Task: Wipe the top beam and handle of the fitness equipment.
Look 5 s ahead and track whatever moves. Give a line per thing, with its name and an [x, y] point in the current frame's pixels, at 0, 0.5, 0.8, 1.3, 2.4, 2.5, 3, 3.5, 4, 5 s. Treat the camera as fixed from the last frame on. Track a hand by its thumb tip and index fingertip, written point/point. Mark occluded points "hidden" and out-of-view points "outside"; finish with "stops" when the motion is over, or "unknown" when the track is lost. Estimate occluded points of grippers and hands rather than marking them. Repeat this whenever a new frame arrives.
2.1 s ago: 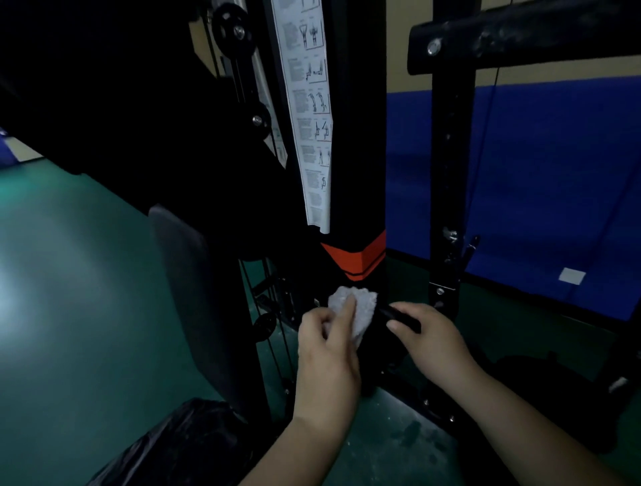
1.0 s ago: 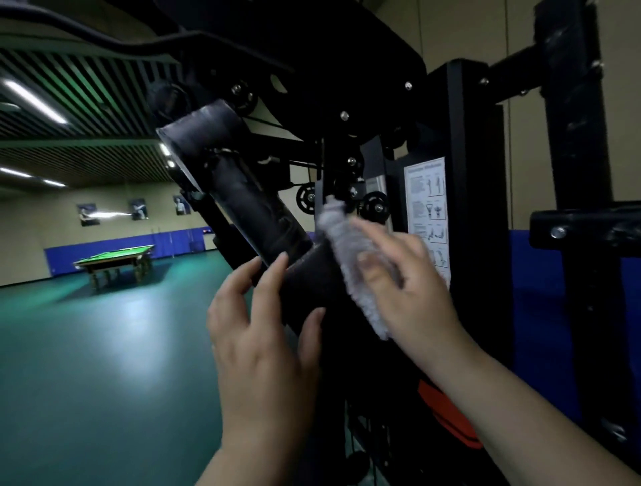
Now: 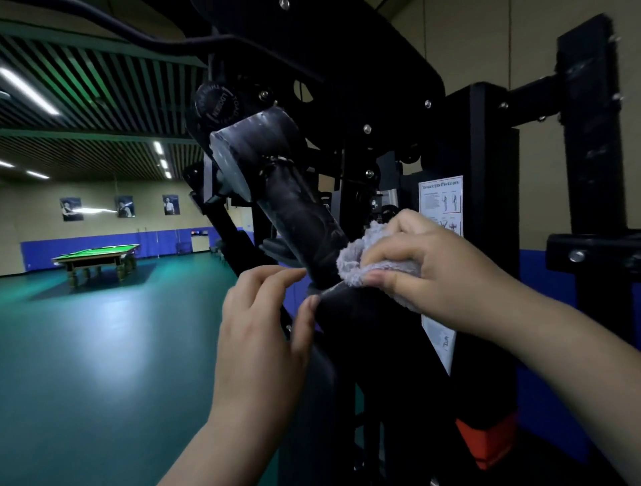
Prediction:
light gray cleaning cloth: [369, 257] [284, 275] [314, 252] [320, 273] [317, 174] [317, 162] [293, 103] [262, 116] [276, 101] [256, 197]
left hand: [314, 295]/[303, 273] [293, 288]/[280, 236] [303, 275]/[309, 242] [308, 301]/[334, 274] [309, 183]/[342, 158] [302, 173]/[331, 141] [288, 118]/[297, 99] [250, 125]/[263, 116] [267, 97]/[277, 91] [213, 220]/[257, 201]
right hand: [360, 274]/[356, 275] [293, 325]/[285, 251] [339, 314]/[368, 237] [317, 331]/[359, 240] [321, 332]/[360, 245] [322, 331]/[362, 245] [320, 329]/[361, 240] [255, 203]/[291, 182] [263, 203]/[294, 173] [266, 226]/[293, 177]

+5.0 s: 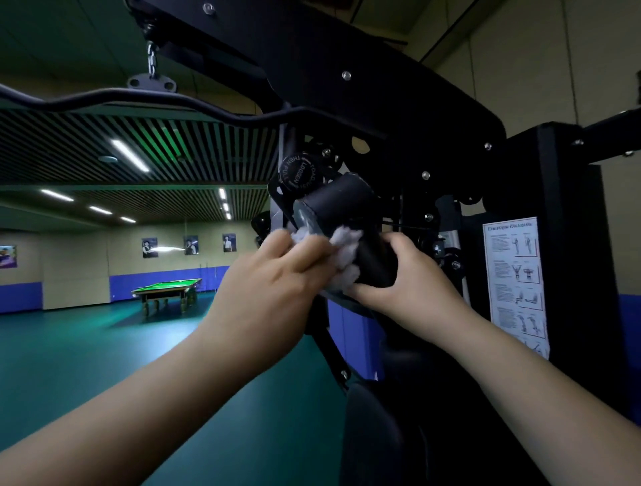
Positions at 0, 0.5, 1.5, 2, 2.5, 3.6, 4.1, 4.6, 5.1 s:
light gray cleaning cloth: [335, 257] [258, 233] [277, 211] [288, 217] [288, 218] [371, 310] [364, 332] [355, 287] [358, 291]
left hand: [298, 279]/[335, 259] [251, 239]/[255, 217] [283, 234]/[275, 195] [295, 244]/[286, 205] [296, 243]/[289, 210] [364, 302]/[370, 307] [361, 348]/[371, 340] [341, 271]/[358, 265] [353, 293]/[364, 292]
right hand: [343, 283]/[366, 234] [344, 280]/[368, 233] [326, 269]/[378, 202] [301, 247]/[327, 173] [297, 243]/[317, 182] [304, 243]/[327, 183] [307, 249]/[331, 183] [352, 300]/[343, 247] [371, 279]/[374, 241]

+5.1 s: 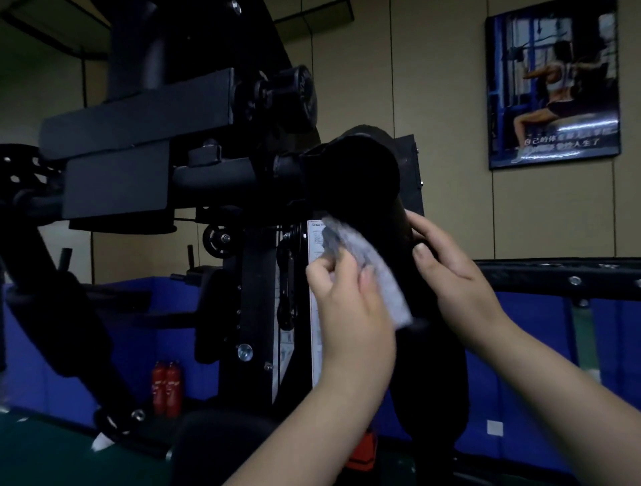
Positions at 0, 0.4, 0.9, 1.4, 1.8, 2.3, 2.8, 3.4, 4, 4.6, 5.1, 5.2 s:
light gray cleaning cloth: [366, 266] [371, 237] [416, 233] [456, 285] [516, 211] [397, 180] [375, 221] [404, 129] [401, 269] [472, 265] [526, 297] [530, 299]
left hand: [364, 268]/[369, 266] [363, 272]/[380, 227] [405, 283]/[412, 239] [448, 300]/[467, 274] [505, 250]/[507, 223] [388, 124]/[389, 93] [415, 127]/[397, 106] [395, 166]/[367, 121] [407, 199]/[392, 144] [493, 249]/[481, 225] [539, 313]/[510, 290] [538, 308]/[513, 286]
right hand: [411, 247]/[394, 210] [441, 238]/[437, 236] [433, 271]/[416, 258] [442, 297]/[446, 278] [544, 238]/[485, 224] [406, 198]/[402, 159] [365, 213]/[375, 209] [406, 129]/[414, 99] [388, 250]/[393, 268] [448, 250]/[433, 244] [534, 308]/[531, 290] [536, 313]/[529, 293]

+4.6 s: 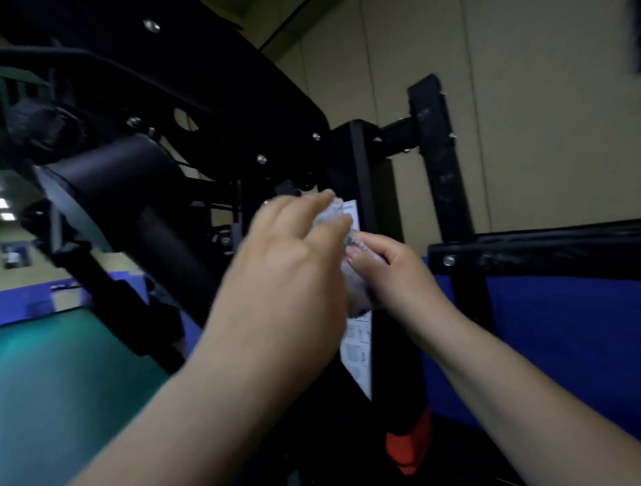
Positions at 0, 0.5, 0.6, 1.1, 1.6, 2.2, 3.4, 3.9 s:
light gray cleaning cloth: [355, 271] [498, 306] [519, 307] [548, 304] [474, 250] [511, 243] [510, 239] [484, 238]
left hand: [321, 257]/[335, 217] [512, 335]/[479, 294] [524, 325]/[495, 286] [549, 291]/[528, 272] [477, 254]/[461, 234] [515, 254]/[509, 232] [503, 255]/[516, 231] [484, 240]/[493, 232]
right hand: [346, 248]/[333, 241] [515, 324]/[505, 296] [530, 330]/[522, 297] [564, 307]/[545, 294] [585, 286]/[581, 283] [622, 284]/[609, 282] [616, 293]/[618, 263] [527, 279]/[522, 242]

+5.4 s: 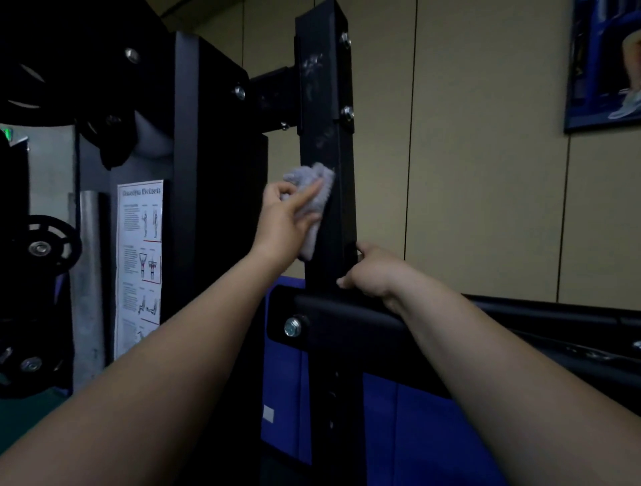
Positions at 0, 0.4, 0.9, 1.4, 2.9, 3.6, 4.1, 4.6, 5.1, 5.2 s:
light gray cleaning cloth: [311, 200] [336, 180] [320, 133] [308, 70] [296, 170] [268, 109] [266, 94] [304, 107] [317, 194] [313, 227]
left hand: [311, 216]/[317, 178] [331, 202]/[343, 176] [314, 161]/[323, 129] [303, 91]/[309, 54] [293, 182]/[303, 157] [282, 101]/[276, 104] [274, 148]/[265, 97] [294, 125]/[308, 95] [310, 217]/[329, 195] [306, 227]/[321, 217]
right hand: [338, 287]/[342, 257] [334, 250]/[344, 229] [323, 207]/[348, 162] [327, 204]/[349, 158] [327, 206]/[350, 158] [329, 205]/[350, 159] [329, 206]/[351, 158] [330, 206]/[351, 158] [341, 230]/[349, 180] [346, 241]/[343, 192]

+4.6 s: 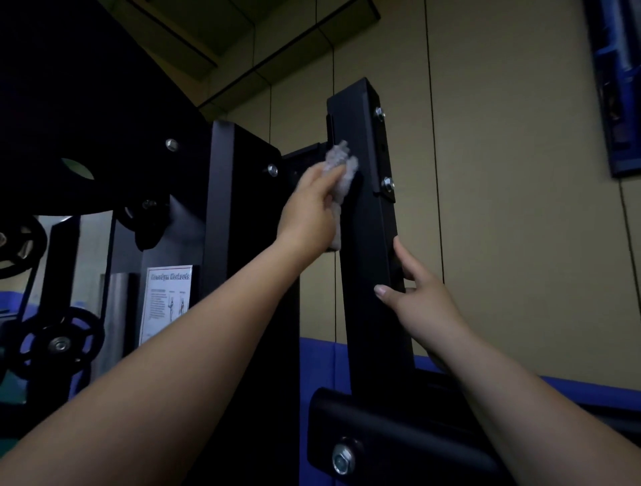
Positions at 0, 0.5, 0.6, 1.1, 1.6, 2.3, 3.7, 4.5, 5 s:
light gray cleaning cloth: [340, 180] [360, 274] [359, 314] [361, 441] [300, 445] outside outside hidden hidden
left hand: [329, 199]/[343, 168] [353, 301]/[374, 274] [351, 316]/[366, 301] [350, 464]/[364, 434] [285, 454]/[295, 407] outside/[549, 420] outside unknown
right hand: [375, 286]/[395, 231] [392, 316]/[395, 256] [400, 333]/[391, 271] [438, 417]/[397, 377] [438, 414]/[396, 385] outside unknown

